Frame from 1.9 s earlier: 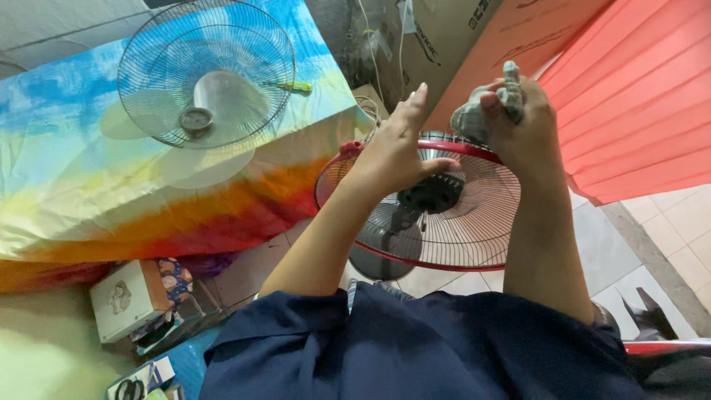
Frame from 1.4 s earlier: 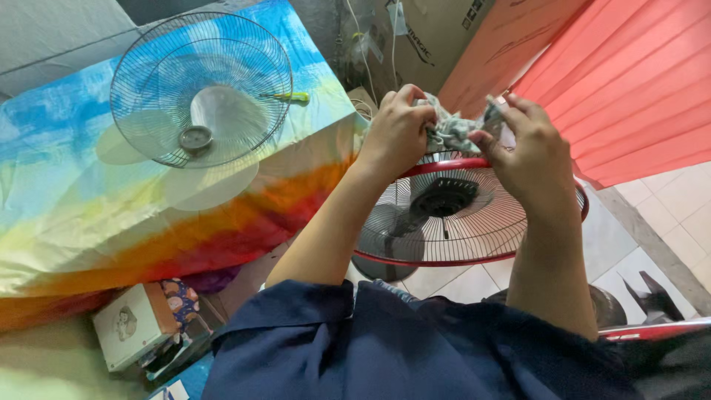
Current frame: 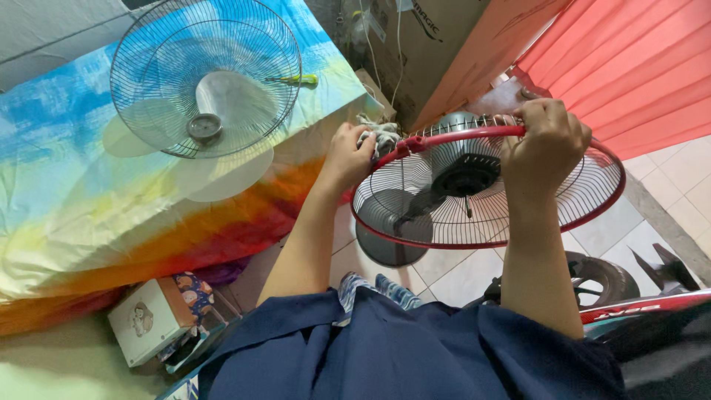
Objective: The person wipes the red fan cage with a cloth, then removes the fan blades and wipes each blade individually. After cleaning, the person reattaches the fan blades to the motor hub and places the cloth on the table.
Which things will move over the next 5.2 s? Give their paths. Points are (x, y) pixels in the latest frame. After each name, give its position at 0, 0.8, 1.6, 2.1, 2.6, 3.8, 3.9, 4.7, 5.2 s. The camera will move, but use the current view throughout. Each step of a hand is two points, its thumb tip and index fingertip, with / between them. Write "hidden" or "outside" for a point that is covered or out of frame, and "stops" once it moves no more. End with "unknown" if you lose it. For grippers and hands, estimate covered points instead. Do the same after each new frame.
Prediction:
grey-green cloth: (379, 138) (357, 147) (401, 172) (395, 161) (400, 164) (400, 162) (401, 156) (428, 137) (399, 180)
red-rimmed fan cage with motor head: (487, 187) (489, 183) (489, 183) (497, 174) (495, 172) (502, 169) (504, 166) (514, 165) (491, 168)
left hand: (374, 134)/(372, 130) (357, 154)/(349, 127) (382, 161)/(356, 118) (376, 167)/(385, 140) (360, 176)/(365, 164) (363, 181)/(360, 168) (366, 186)/(359, 173) (387, 167)/(387, 133) (390, 185)/(369, 172)
right hand: (515, 120)/(519, 118) (505, 118)/(532, 82) (391, 180)/(416, 154) (388, 160)/(423, 128) (394, 162)/(419, 144) (391, 186)/(404, 163) (393, 174)/(407, 151) (418, 143)/(447, 120) (392, 195)/(416, 181)

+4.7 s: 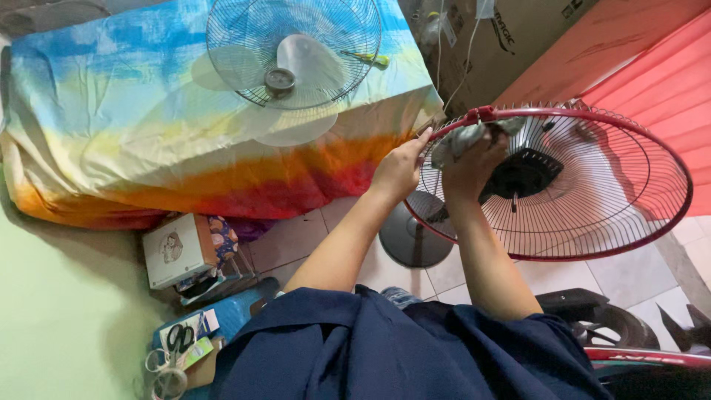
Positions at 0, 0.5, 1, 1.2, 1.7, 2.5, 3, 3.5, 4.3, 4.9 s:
grey-green cloth: (467, 141) (428, 175) (407, 192) (406, 195) (457, 177) (512, 144) (450, 150) (425, 171) (411, 202) (413, 218)
red-rimmed fan cage with motor head: (542, 183) (519, 182) (519, 182) (519, 182) (514, 184) (529, 184) (531, 174) (534, 182) (529, 190) (523, 192)
left hand: (420, 159)/(430, 127) (418, 178)/(400, 163) (406, 183)/(412, 178) (405, 195)/(412, 186) (408, 164)/(390, 131) (398, 160)/(411, 133) (397, 154)/(398, 133) (393, 169)/(397, 153) (387, 179)/(387, 166) (382, 187)/(382, 168)
right hand: (455, 145)/(489, 129) (417, 188)/(443, 180) (414, 206)/(442, 189) (408, 202)/(421, 176) (451, 184)/(480, 170) (498, 144)/(532, 143) (443, 166)/(456, 148) (429, 186)/(423, 167) (412, 215)/(413, 191) (413, 227)/(416, 209)

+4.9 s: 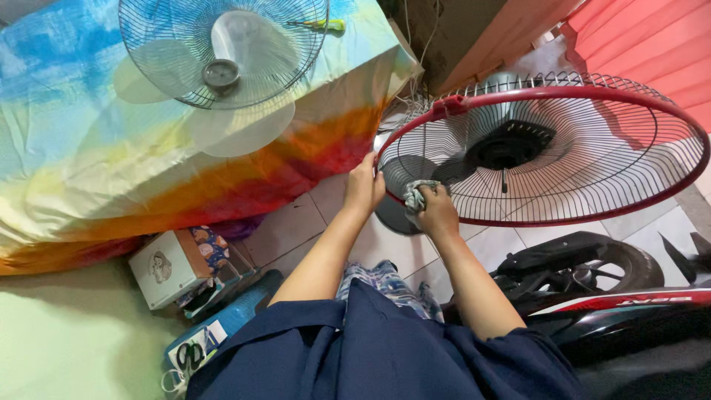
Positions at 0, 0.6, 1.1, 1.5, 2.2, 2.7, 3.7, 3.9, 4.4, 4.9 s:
grey-green cloth: (418, 196) (431, 163) (480, 131) (526, 112) (532, 110) (590, 119) (547, 142) (642, 124) (549, 148) (542, 145)
red-rimmed fan cage with motor head: (537, 157) (541, 144) (544, 150) (529, 156) (543, 152) (549, 155) (520, 134) (518, 135) stops
left hand: (381, 171)/(377, 151) (389, 147)/(394, 119) (431, 136)/(432, 93) (495, 134)/(524, 102) (516, 106)/(545, 75) (568, 103)/(603, 72) (517, 150)/(523, 119) (517, 153)/(521, 121) (506, 152)/(518, 121) (510, 147)/(520, 116)
right hand: (419, 205)/(420, 186) (434, 174)/(428, 155) (474, 138)/(482, 126) (490, 138)/(501, 125) (528, 123)/(538, 105) (575, 121)/(612, 110) (550, 149)/(560, 131) (630, 135)/(658, 127) (558, 157)/(565, 143) (537, 150)/(555, 135)

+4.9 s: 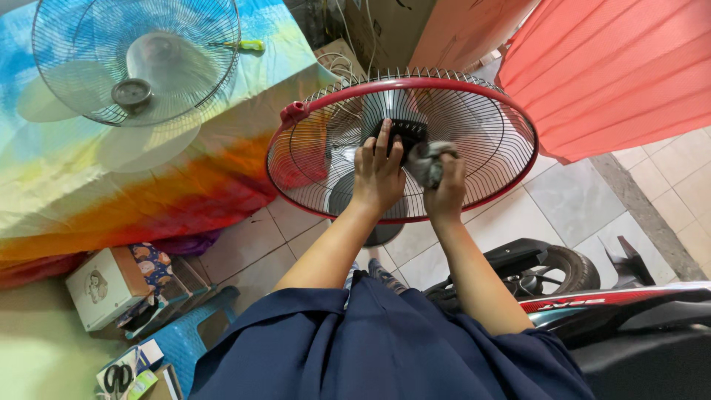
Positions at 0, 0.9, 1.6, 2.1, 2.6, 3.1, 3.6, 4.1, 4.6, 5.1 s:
grey-green cloth: (431, 162) (487, 153) (483, 156) (437, 201) (457, 195) (468, 188) (470, 185) (470, 180) (458, 192) (460, 202)
red-rimmed fan cage with motor head: (402, 151) (401, 149) (403, 148) (406, 162) (393, 163) (386, 166) (386, 163) (406, 164) (406, 164) (413, 171)
left hand: (398, 166)/(398, 137) (394, 168)/(396, 136) (394, 167)/(397, 138) (400, 173)/(397, 149) (442, 200)/(447, 170) (458, 202)/(466, 176) (459, 199)/(465, 173) (457, 196)/(462, 164) (447, 197)/(446, 159) (410, 188)/(416, 181)
right hand: (428, 167)/(442, 152) (483, 163)/(490, 154) (482, 160)/(489, 154) (444, 205)/(450, 192) (485, 209)/(506, 200) (500, 188)/(506, 183) (502, 184)/(507, 183) (518, 188)/(556, 186) (468, 200)/(474, 176) (478, 214)/(472, 197)

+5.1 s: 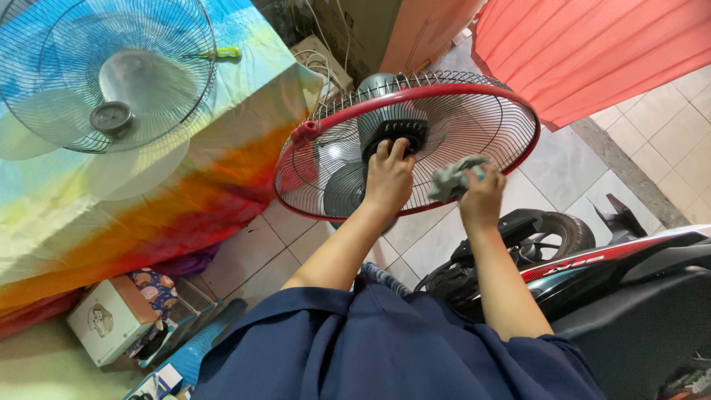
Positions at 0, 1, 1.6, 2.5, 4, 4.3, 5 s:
grey-green cloth: (455, 178) (443, 177) (453, 158) (487, 140) (423, 160) (373, 189) (336, 187)
red-rimmed fan cage with motor head: (407, 152) (401, 153) (401, 153) (395, 150) (415, 143) (418, 131) (422, 134)
left hand: (406, 170)/(411, 162) (436, 174)/(439, 147) (436, 175)/(441, 144) (395, 169)/(406, 159) (352, 195)/(344, 168) (322, 202)/(319, 193) (291, 189)/(285, 174)
right hand: (475, 187)/(467, 171) (457, 184)/(453, 157) (443, 176)/(465, 145) (485, 162)/(496, 138) (413, 180)/(433, 152) (371, 205)/(377, 177) (344, 206)/(342, 175)

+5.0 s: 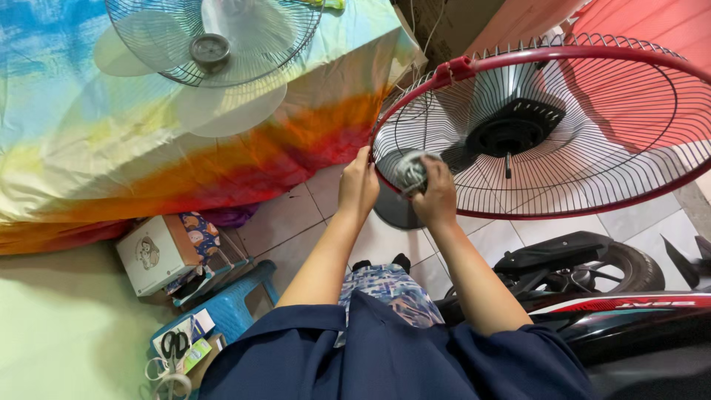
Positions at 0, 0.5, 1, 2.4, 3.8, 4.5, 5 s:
grey-green cloth: (413, 171) (403, 169) (395, 162) (449, 178) (449, 170) (453, 148) (452, 134)
red-rimmed fan cage with motor head: (537, 133) (539, 134) (541, 131) (536, 127) (521, 137) stops
left hand: (372, 163)/(371, 147) (371, 166)/(372, 149) (374, 168)/(371, 161) (374, 164)/(368, 141) (424, 201)/(433, 148) (442, 155)/(427, 136) (454, 143)/(434, 122)
right hand: (416, 192)/(424, 160) (400, 191)/(395, 165) (397, 185)/(398, 155) (444, 178)/(464, 157) (463, 151)/(460, 151) (471, 163)/(470, 139) (476, 147)/(470, 125)

